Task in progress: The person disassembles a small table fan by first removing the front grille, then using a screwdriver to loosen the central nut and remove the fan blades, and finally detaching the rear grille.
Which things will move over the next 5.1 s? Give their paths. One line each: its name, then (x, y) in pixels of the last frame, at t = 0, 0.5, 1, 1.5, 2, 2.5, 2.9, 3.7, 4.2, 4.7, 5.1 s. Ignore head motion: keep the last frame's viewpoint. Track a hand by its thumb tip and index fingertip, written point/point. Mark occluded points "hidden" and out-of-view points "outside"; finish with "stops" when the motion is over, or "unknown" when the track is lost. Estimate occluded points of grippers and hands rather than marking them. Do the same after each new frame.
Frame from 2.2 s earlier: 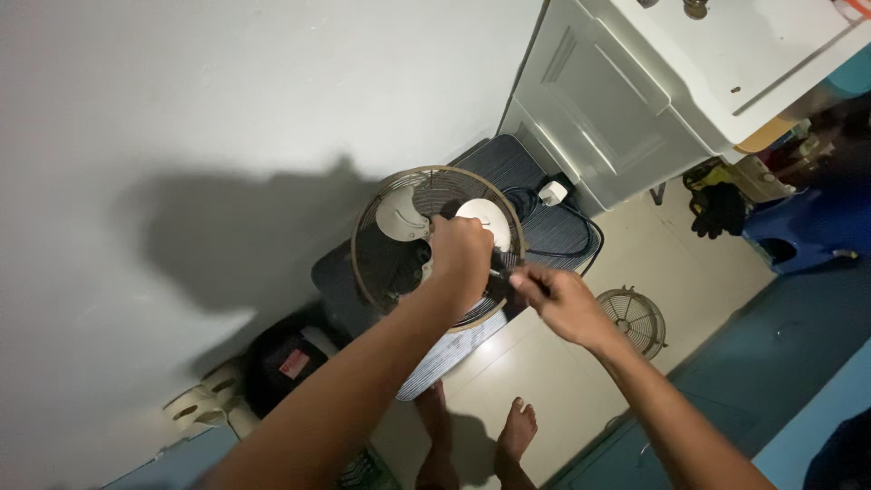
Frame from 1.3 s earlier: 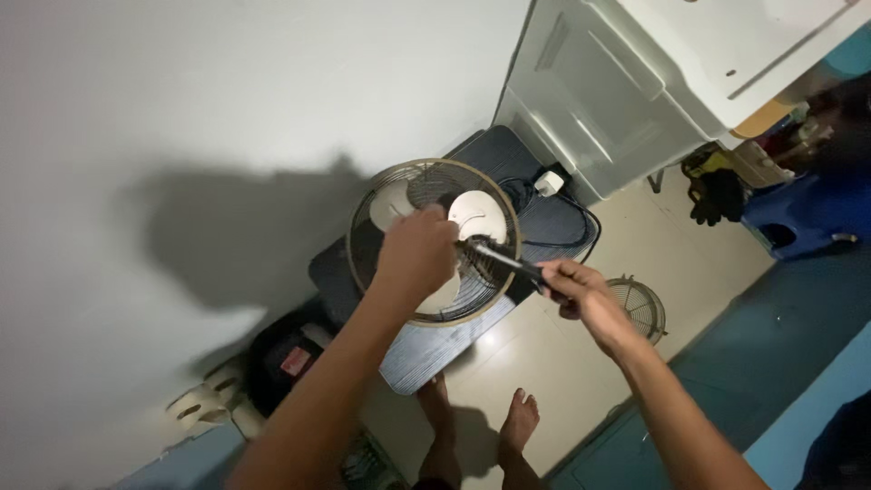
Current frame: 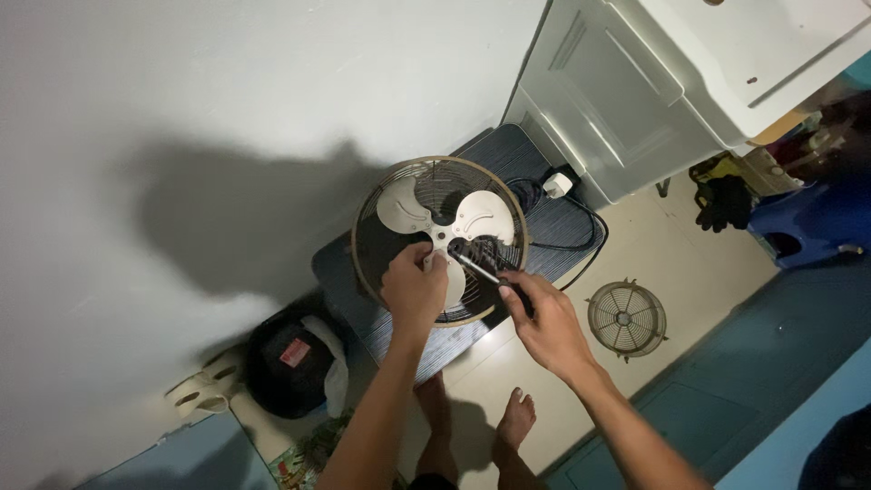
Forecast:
black-handled screwdriver: (499, 282) (499, 276) (499, 275) (497, 276) (503, 272) (505, 268) (502, 260) (484, 224) (484, 206) (539, 206) (737, 56)
left hand: (441, 255)/(431, 249) (443, 248)/(441, 248) (450, 238)/(443, 256) (459, 240)/(450, 260) (466, 231)/(452, 244) (468, 228)/(455, 242) (462, 225)/(459, 243) (459, 241)/(452, 255) (458, 245)/(452, 247) (458, 226)/(456, 249) (444, 225)/(444, 238)
right hand: (503, 290)/(502, 277) (502, 283)/(502, 270) (502, 284)/(502, 271) (498, 292)/(499, 270) (506, 290)/(511, 266) (510, 281)/(509, 257) (511, 268)/(506, 247) (472, 236)/(491, 231) (462, 233)/(477, 217) (510, 225)/(527, 222) (724, 71)/(758, 72)

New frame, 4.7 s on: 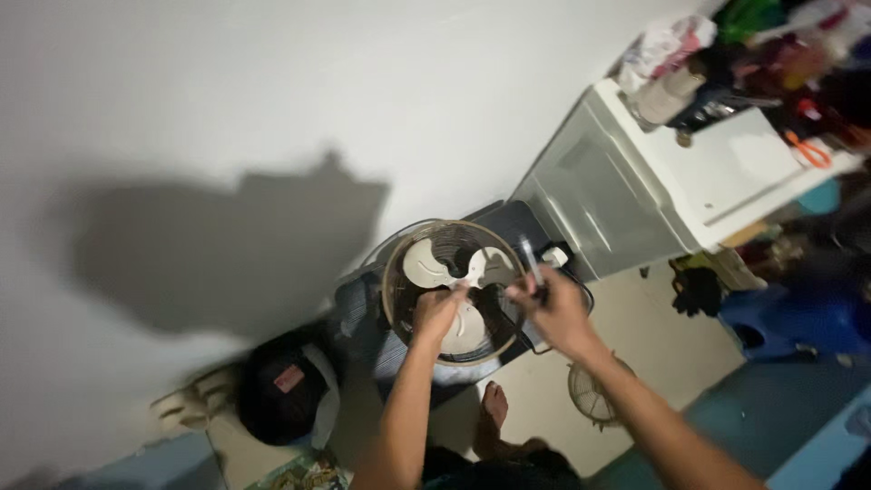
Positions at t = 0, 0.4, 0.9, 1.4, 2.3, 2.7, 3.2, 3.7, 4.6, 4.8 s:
small metal table fan: (455, 290) (451, 290) (438, 295) (437, 293) (460, 305) (461, 314) (457, 314) (457, 310) stops
black-handled screwdriver: (539, 279) (711, 182) (711, 190) (707, 182) (735, 177) stops
left hand: (467, 288)/(462, 307) (455, 285)/(453, 296) (438, 288)/(432, 305) (440, 286)/(435, 302) (458, 301)/(453, 313) (452, 310)/(452, 323) (453, 315)/(451, 319) (461, 309)/(451, 314) stops
right hand: (511, 295)/(526, 294) (691, 200)/(716, 205) (718, 201)/(733, 202) (738, 176)/(747, 152) (480, 289)/(479, 267) (478, 297)/(487, 278) (475, 301)/(490, 275) (474, 292)/(491, 276) stops

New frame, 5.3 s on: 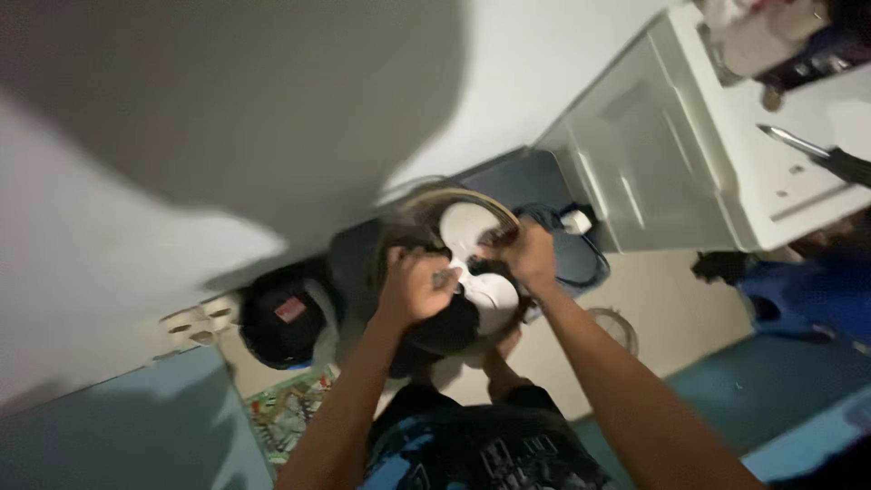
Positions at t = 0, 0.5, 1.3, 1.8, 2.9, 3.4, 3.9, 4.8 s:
small metal table fan: (457, 272) (458, 271) (453, 274) (458, 275) (573, 241) (577, 233) (561, 205) (539, 218)
left hand: (458, 273)/(445, 274) (471, 265)/(450, 257) (468, 264)/(458, 270) (463, 271)/(455, 261) (572, 269)/(570, 202) (553, 205)/(551, 142) (557, 154)/(534, 152) (493, 94)/(493, 116)
right hand: (475, 250)/(504, 236) (481, 252)/(496, 253) (481, 252)/(509, 243) (485, 255)/(512, 233) (799, 264)/(681, 207) (861, 391)/(714, 170) (748, 305)/(674, 179) (720, 255)/(698, 170)

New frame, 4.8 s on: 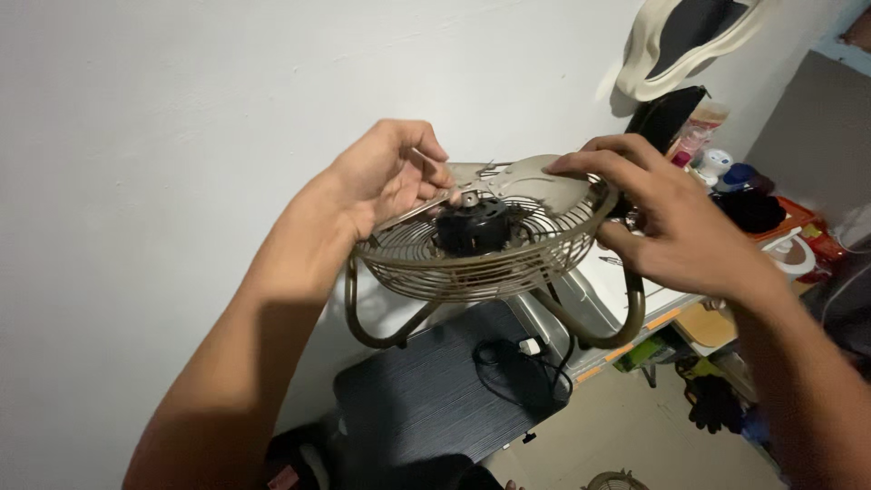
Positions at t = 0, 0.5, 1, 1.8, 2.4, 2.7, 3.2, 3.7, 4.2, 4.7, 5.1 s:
small metal table fan: (483, 229) (488, 229) (491, 226) (474, 239) (502, 282) (516, 310) (493, 289) (516, 275) (519, 285) (512, 286) (515, 291)
left hand: (435, 152)/(437, 166) (437, 139)/(428, 148) (458, 135)/(454, 156) (450, 194)/(457, 206) (476, 228)/(472, 258) (489, 248)/(486, 280) (465, 236)/(466, 217) (473, 261)/(450, 280) (484, 283)/(467, 292) (499, 267)/(464, 270) (480, 298)/(461, 290)
right hand: (606, 227)/(556, 169) (607, 232)/(580, 149) (621, 215)/(607, 229) (593, 206)/(594, 253) (677, 180)/(591, 214) (690, 244)/(632, 241) (624, 229)/(591, 241) (611, 221)/(586, 236) (611, 227)/(589, 240) (623, 222)/(589, 235) (640, 216)/(594, 231)

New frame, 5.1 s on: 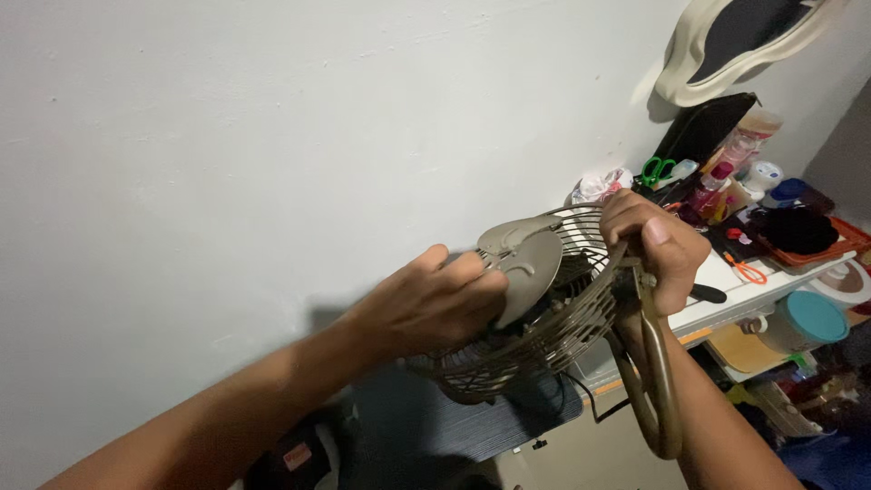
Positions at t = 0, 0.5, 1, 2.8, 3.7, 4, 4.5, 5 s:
small metal table fan: (531, 302) (535, 310) (538, 315) (463, 365) (377, 366) (392, 360) (500, 290) (563, 242)
left hand: (497, 309)/(479, 300) (480, 307)/(466, 321) (474, 301)/(466, 312) outside outside (298, 437)/(294, 431) (418, 273)/(423, 267) (512, 215)/(534, 193)
right hand: (656, 230)/(613, 243) (674, 236)/(624, 256) (699, 232)/(647, 257) (503, 292)/(500, 305) (412, 335)/(424, 340) (434, 318)/(446, 325) (599, 225)/(578, 236) (725, 179)/(667, 190)

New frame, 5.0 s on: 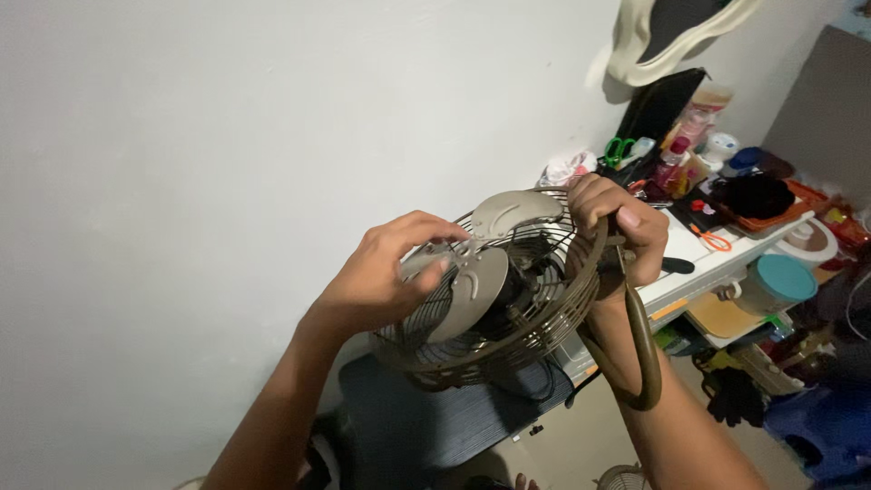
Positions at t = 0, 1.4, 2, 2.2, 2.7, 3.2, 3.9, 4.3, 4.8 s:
small metal table fan: (493, 289) (485, 278) (479, 270) (475, 290) (482, 280) (483, 272) (469, 252) (453, 295) (424, 342)
left hand: (442, 268)/(463, 243) (456, 249)/(453, 221) (456, 228)/(442, 196) (449, 249)/(448, 237) (459, 297)/(459, 245) (476, 264)/(453, 239) (400, 292)/(391, 248) (390, 272)/(387, 265) (354, 328)/(370, 339)
right hand: (630, 221)/(586, 230) (627, 194)/(589, 213) (611, 199)/(583, 217) (596, 216)/(576, 230) (619, 195)/(588, 221) (614, 193)/(590, 218) (576, 197)/(563, 213) (536, 239)/(525, 250) (464, 290)/(469, 308)

